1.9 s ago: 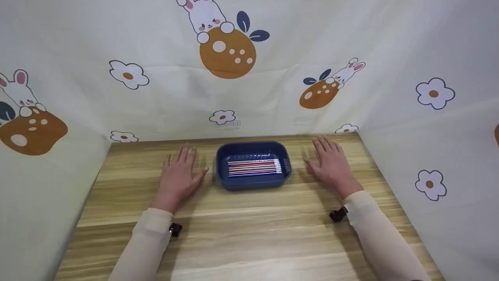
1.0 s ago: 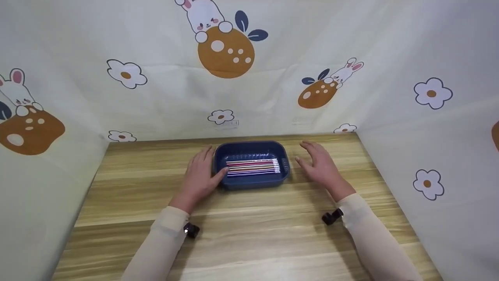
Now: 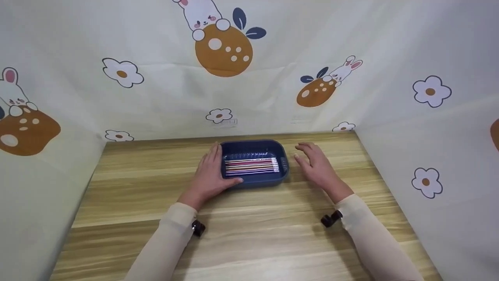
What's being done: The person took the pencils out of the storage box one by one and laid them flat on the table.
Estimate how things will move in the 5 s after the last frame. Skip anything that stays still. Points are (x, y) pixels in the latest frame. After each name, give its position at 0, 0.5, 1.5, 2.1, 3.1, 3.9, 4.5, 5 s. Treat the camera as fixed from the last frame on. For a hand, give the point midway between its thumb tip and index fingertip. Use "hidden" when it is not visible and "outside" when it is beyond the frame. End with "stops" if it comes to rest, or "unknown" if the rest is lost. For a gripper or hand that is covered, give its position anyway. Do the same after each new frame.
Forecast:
blue striped pencil: (253, 173) (253, 173) (253, 173) (253, 174) (253, 171) (260, 162) (278, 153) (299, 148)
right hand: (292, 154) (274, 161) (249, 176) (250, 177) (251, 174) (260, 164) (281, 156) (297, 151)

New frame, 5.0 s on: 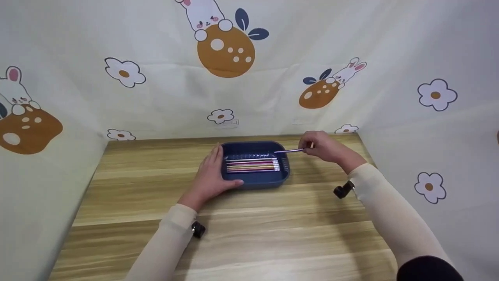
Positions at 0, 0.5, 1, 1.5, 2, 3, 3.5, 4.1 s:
blue striped pencil: (301, 150) (311, 146) (315, 146) (313, 150) (311, 153) stops
right hand: (299, 153) (310, 148) (313, 148) (312, 152) (309, 155) (307, 157) (305, 155) (294, 150)

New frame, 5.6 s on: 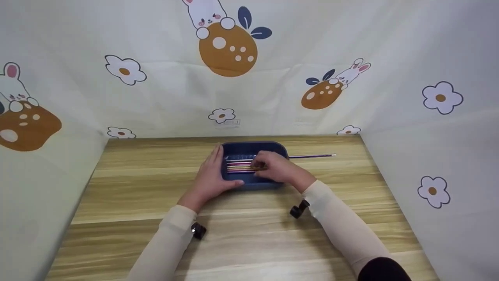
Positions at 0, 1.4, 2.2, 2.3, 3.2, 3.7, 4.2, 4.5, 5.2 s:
blue striped pencil: (253, 172) (254, 173) (253, 173) (253, 173) (257, 166) (267, 166) (286, 163) (295, 161) (311, 160)
right hand: (250, 173) (250, 175) (250, 175) (250, 175) (255, 169) (267, 168) (284, 166) (293, 164) (312, 162)

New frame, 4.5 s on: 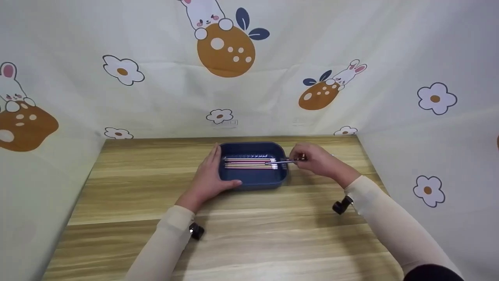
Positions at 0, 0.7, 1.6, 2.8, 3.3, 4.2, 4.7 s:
blue striped pencil: (292, 162) (308, 160) (317, 158) (311, 161) stops
right hand: (291, 164) (310, 162) (315, 161) (309, 163) (308, 163) (308, 163) (305, 159)

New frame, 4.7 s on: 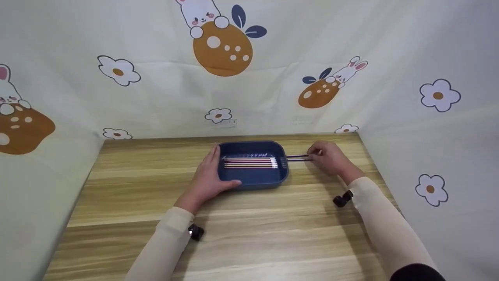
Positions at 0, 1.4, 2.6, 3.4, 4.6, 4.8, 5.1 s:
right hand: (305, 158) (252, 165) (248, 171) stops

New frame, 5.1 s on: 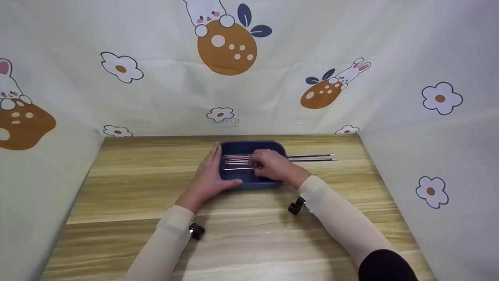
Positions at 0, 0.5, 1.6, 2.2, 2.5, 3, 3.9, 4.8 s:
red striped pencil: (252, 168) (256, 167) (279, 165) (293, 165) (300, 165) (310, 164) (318, 161) (314, 164)
right hand: (250, 171) (256, 170) (281, 168) (293, 168) (299, 168) (309, 167) (318, 163) (316, 165)

